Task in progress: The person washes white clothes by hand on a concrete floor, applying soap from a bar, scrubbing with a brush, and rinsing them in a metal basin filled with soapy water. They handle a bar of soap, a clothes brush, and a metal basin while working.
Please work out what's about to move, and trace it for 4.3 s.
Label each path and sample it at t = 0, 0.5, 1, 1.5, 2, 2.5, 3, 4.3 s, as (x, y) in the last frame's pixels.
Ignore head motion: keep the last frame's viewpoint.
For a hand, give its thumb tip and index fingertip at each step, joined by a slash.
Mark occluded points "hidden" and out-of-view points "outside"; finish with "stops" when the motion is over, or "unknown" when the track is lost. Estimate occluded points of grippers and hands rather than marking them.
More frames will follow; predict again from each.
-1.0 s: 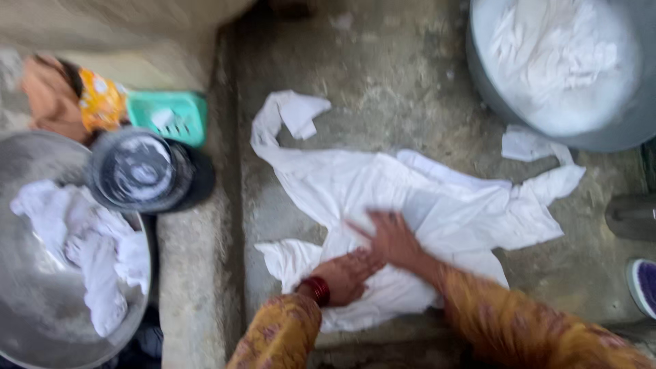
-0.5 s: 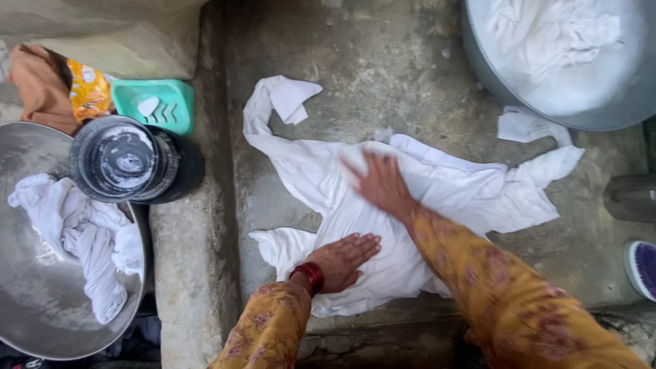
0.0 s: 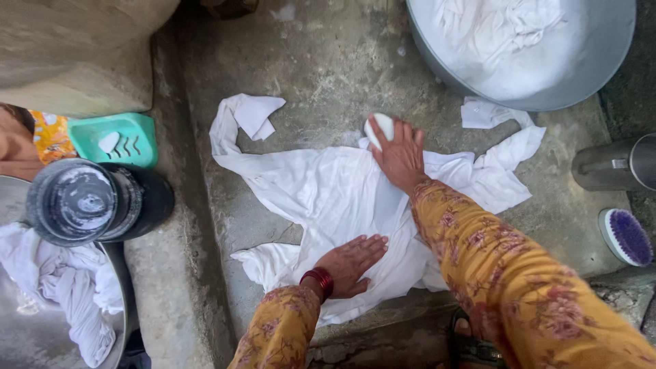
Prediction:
white long-sleeved shirt: (359, 210) (361, 207) (355, 212) (363, 203) (365, 183) (367, 190) (367, 173) (354, 162)
white and orange scrub brush: (380, 131) (389, 138) (398, 145) (491, 203) (495, 174) (496, 177) stops
left hand: (367, 283)/(382, 249) (369, 280)/(384, 243) (325, 227)/(306, 199) (300, 128)/(283, 127) (308, 188)/(286, 162) (273, 149)/(269, 150) (326, 173)/(318, 168) (392, 203)/(392, 203)
right hand: (370, 155)/(370, 125) (358, 185)/(349, 155) (393, 156)/(407, 131) (535, 208)/(517, 207) (500, 196)/(504, 189) (466, 170)/(465, 164) (443, 175)/(463, 165) (458, 166)/(451, 156)

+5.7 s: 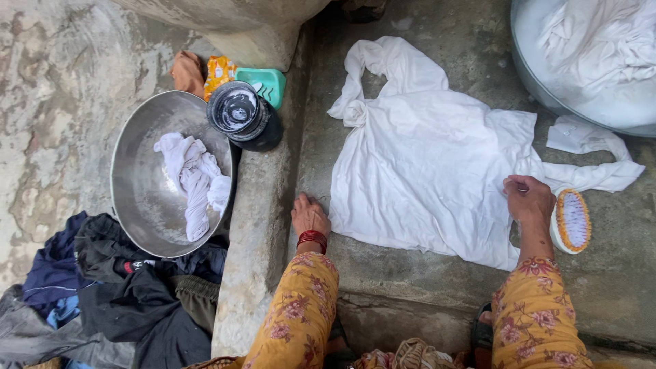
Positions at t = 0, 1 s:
white long-sleeved shirt: (425, 169) (410, 186)
left hand: (318, 207)/(308, 197) (495, 146)/(491, 137)
right hand: (507, 182)/(511, 180) (518, 165)/(505, 166)

